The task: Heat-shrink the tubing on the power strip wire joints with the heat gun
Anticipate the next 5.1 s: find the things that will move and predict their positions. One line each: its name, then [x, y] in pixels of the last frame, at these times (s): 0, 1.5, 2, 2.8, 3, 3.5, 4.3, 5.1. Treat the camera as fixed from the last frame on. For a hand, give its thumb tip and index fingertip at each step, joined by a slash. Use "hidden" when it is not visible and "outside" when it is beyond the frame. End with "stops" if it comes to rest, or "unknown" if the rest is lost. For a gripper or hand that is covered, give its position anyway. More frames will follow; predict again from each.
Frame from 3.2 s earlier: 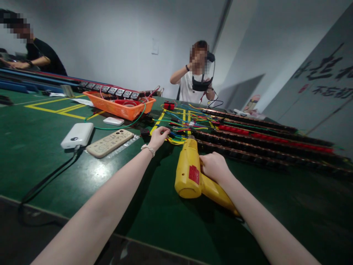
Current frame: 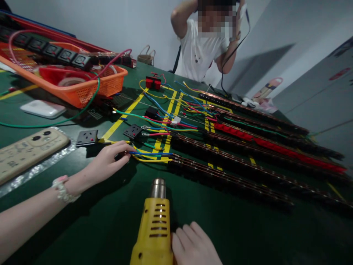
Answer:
yellow heat gun: hidden [141, 242] [140, 245] outside outside [138, 250] [147, 246] [151, 246]
long black power strip with wires: [248, 169] [275, 180] [294, 183] [326, 253] [314, 235] [300, 215] [297, 219] [251, 201]
left hand: [131, 155]/[136, 153] [189, 151]/[193, 139] [193, 143]/[190, 134] [200, 247]/[195, 219] [194, 219]/[188, 199] [184, 176]/[184, 165] [131, 173]/[135, 158] [98, 164]/[104, 152]

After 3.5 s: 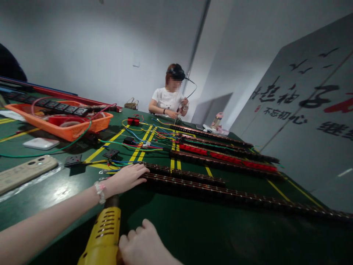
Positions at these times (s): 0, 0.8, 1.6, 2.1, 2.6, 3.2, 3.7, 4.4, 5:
yellow heat gun: [101, 245] [111, 243] [115, 245] hidden hidden [136, 221] [138, 216] [122, 218] [116, 220]
long black power strip with wires: [229, 195] [219, 193] [192, 187] [191, 183] [191, 181] [195, 186] [191, 186] [189, 186] [192, 184]
left hand: [145, 177]/[147, 171] [104, 179]/[109, 170] [79, 172]/[85, 166] [97, 181]/[104, 175] [105, 176]/[104, 180] [106, 175]/[104, 182] [104, 175]/[104, 182] [106, 168]/[104, 177] [107, 165]/[109, 171]
right hand: [121, 264]/[125, 244] [131, 256]/[131, 237] [140, 252]/[132, 239] unknown

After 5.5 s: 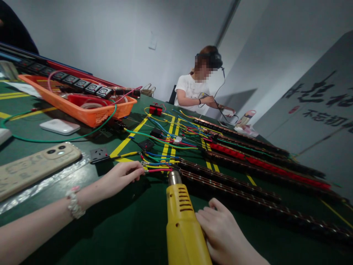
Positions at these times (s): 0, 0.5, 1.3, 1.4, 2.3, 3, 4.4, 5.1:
yellow heat gun: [185, 232] [176, 232] [154, 239] [157, 239] [177, 246] [152, 247] [172, 246] [137, 249]
long black power strip with wires: [255, 204] [255, 201] [257, 205] [254, 205] [258, 208] [259, 211] [259, 208] [260, 207]
right hand: [197, 224]/[194, 228] [190, 224]/[179, 192] [170, 227]/[156, 187] [175, 228]/[160, 187] [189, 230]/[176, 190] [174, 232]/[157, 188] [192, 233]/[175, 189] [166, 238]/[147, 191]

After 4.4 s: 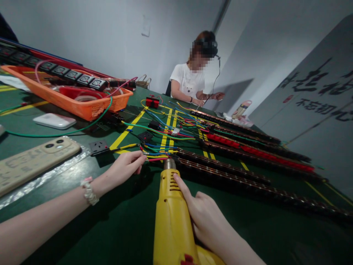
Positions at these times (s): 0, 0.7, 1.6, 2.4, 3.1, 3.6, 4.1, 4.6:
yellow heat gun: [174, 224] [143, 227] [173, 222] [166, 220] [152, 221] [177, 219] [179, 221] [155, 221]
long black power strip with wires: [251, 189] [253, 189] [248, 186] [246, 185] [243, 184] [244, 183] [247, 183] [248, 185]
right hand: [191, 212]/[175, 175] [168, 218]/[149, 178] [193, 208]/[177, 175] [186, 210]/[172, 174] [173, 210]/[156, 175] [195, 207]/[182, 175] [197, 212]/[182, 176] [175, 213]/[159, 175]

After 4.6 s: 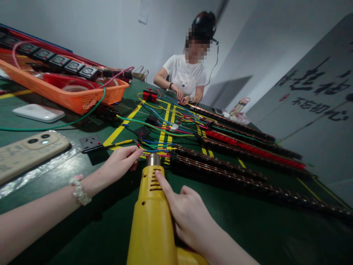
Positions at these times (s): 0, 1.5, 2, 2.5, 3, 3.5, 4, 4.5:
yellow heat gun: [153, 223] [172, 231] [144, 240] [167, 232] [184, 227] [166, 227] [143, 233] [152, 231]
long black power strip with wires: [249, 185] [249, 190] [249, 194] [246, 193] [244, 191] [247, 192] [245, 190] [244, 188]
left hand: [145, 151]/[137, 163] [144, 152]/[137, 169] [144, 153]/[138, 165] [144, 154]/[134, 171] [144, 154]/[134, 170] [144, 154]/[135, 170] [143, 151]/[137, 163] [142, 151]/[135, 165]
right hand: [174, 213]/[157, 174] [193, 215]/[178, 181] [167, 220]/[149, 181] [187, 210]/[173, 176] [198, 212]/[189, 206] [183, 210]/[177, 208] [164, 216]/[161, 211] [171, 215]/[165, 209]

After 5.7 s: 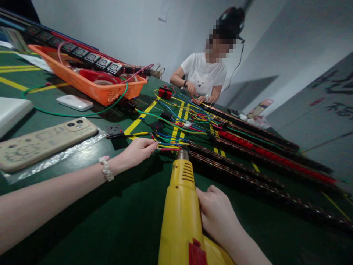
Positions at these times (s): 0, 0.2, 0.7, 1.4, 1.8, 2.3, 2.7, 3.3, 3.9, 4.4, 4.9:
yellow heat gun: [182, 215] [174, 214] [157, 214] [185, 213] [196, 216] [183, 214] [166, 213] [178, 213] [196, 215] [183, 215] [160, 215]
right hand: [197, 202]/[192, 203] [190, 201]/[185, 199] [177, 202]/[171, 197] [199, 201]/[194, 203] [209, 205]/[206, 211] [197, 201]/[192, 203] [182, 203]/[177, 197] [192, 201]/[185, 198] [214, 201]/[203, 199] [203, 200]/[197, 201] [182, 199]/[179, 198]

